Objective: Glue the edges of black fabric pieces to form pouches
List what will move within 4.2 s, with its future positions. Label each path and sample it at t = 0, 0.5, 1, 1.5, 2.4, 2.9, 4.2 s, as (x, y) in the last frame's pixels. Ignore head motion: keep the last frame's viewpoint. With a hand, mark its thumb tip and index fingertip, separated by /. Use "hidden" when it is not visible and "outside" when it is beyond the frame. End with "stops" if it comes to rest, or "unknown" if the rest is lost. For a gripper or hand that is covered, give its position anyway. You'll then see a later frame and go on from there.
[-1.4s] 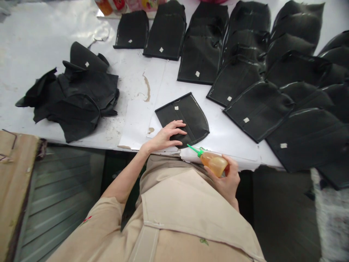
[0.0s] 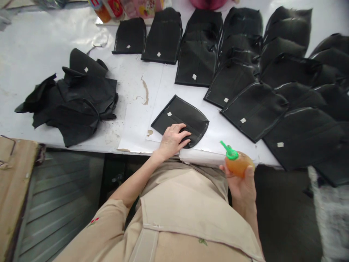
glue bottle with green nozzle: (238, 164) (234, 166) (225, 164) (228, 165) (230, 166) (227, 167) (207, 166)
black fabric pouch piece: (181, 122) (183, 127) stops
left hand: (188, 140)/(190, 135) (197, 137)/(195, 132) (195, 139)/(195, 132) (197, 138)/(196, 131) (198, 138)/(197, 131) (198, 138)/(197, 130) (179, 130)/(181, 130)
right hand: (247, 164)/(233, 156) (226, 166)/(244, 161) (215, 166)/(235, 159) (216, 165)/(238, 160) (217, 166)/(240, 160) (215, 167)/(237, 161) (198, 170)/(215, 158)

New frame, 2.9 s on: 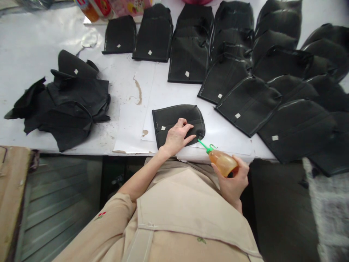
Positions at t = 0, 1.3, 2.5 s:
glue bottle with green nozzle: (223, 162) (203, 163) (192, 153)
left hand: (193, 135)/(192, 128) (173, 129)/(175, 128) (158, 132)/(156, 131)
right hand: (211, 164)/(233, 156) (194, 167)/(211, 154) (190, 157)/(195, 145)

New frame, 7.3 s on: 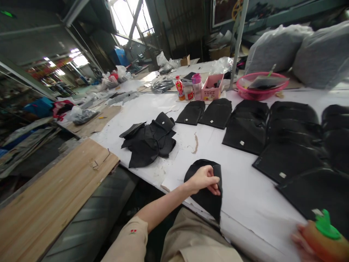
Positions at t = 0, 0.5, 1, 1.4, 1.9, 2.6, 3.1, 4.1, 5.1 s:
glue bottle with green nozzle: hidden (318, 241) (312, 238) (314, 238) (314, 239) (313, 238) (314, 238) (313, 241) (311, 236)
black fabric pouch piece: (204, 186) (213, 185) (213, 188) (209, 190) (210, 190) (214, 192) (213, 195) (210, 197) (226, 190)
left hand: (225, 181)/(216, 178) (215, 193)/(216, 176) (194, 172)/(193, 171) (187, 180)/(189, 171) (187, 176)/(187, 178) (198, 182)/(189, 187) (224, 160)/(221, 159) (217, 170)/(219, 175) (230, 181)/(232, 174)

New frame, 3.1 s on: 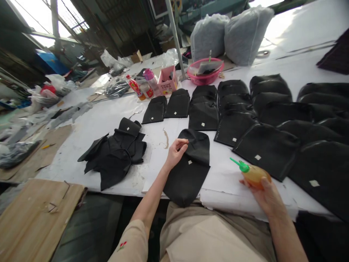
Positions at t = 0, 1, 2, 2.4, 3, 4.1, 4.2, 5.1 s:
glue bottle with green nozzle: (255, 176) (254, 179) (253, 176) (238, 162) (231, 155) (232, 157) (232, 157) (241, 177)
black fabric pouch piece: (185, 180) (185, 182) (196, 170) stops
left hand: (187, 145)/(186, 145) (187, 156)/(190, 159) (200, 160)/(200, 154) (213, 191)/(207, 168) stops
right hand: (260, 176)/(251, 170) (259, 181)/(250, 171) (254, 175)/(254, 169) (232, 165)/(245, 155) (222, 157)/(234, 146) (224, 159)/(235, 148) (224, 160)/(235, 148) (232, 181)/(245, 167)

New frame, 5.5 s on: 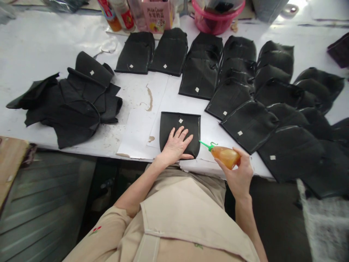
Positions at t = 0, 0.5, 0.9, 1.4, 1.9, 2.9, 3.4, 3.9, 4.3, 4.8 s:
glue bottle with green nozzle: (226, 156) (225, 167) (223, 173) (223, 170) (228, 172) (227, 171) (229, 174) (227, 173) (223, 174) (222, 174)
right hand: (217, 158)/(232, 148) (216, 168)/(232, 159) (216, 175)/(231, 165) (216, 173)/(229, 163) (221, 176)/(234, 165) (218, 173)/(236, 166) (218, 175)/(238, 169) (216, 175)/(235, 168) (213, 176)/(231, 169) (213, 175)/(230, 168)

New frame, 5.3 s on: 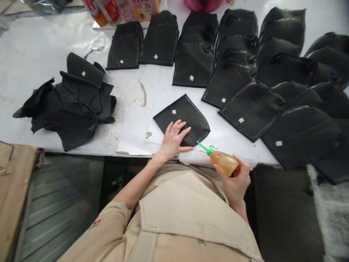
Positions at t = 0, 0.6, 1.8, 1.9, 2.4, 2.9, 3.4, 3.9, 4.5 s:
glue bottle with green nozzle: (224, 162) (220, 164) (211, 164) (210, 162) (236, 165) (232, 164) (227, 164) (229, 165) (226, 166)
left hand: (192, 147)/(190, 128) (182, 150)/(188, 133) (183, 149)/(189, 133) (183, 148)/(189, 133) (188, 146)/(191, 131) (196, 144)/(194, 128) (197, 144)/(195, 127) (198, 144)/(195, 127) (194, 142)/(194, 127)
right hand: (214, 164)/(233, 156) (210, 166)/(228, 156) (202, 167)/(217, 155) (202, 166)/(217, 154) (246, 164)/(233, 155) unknown

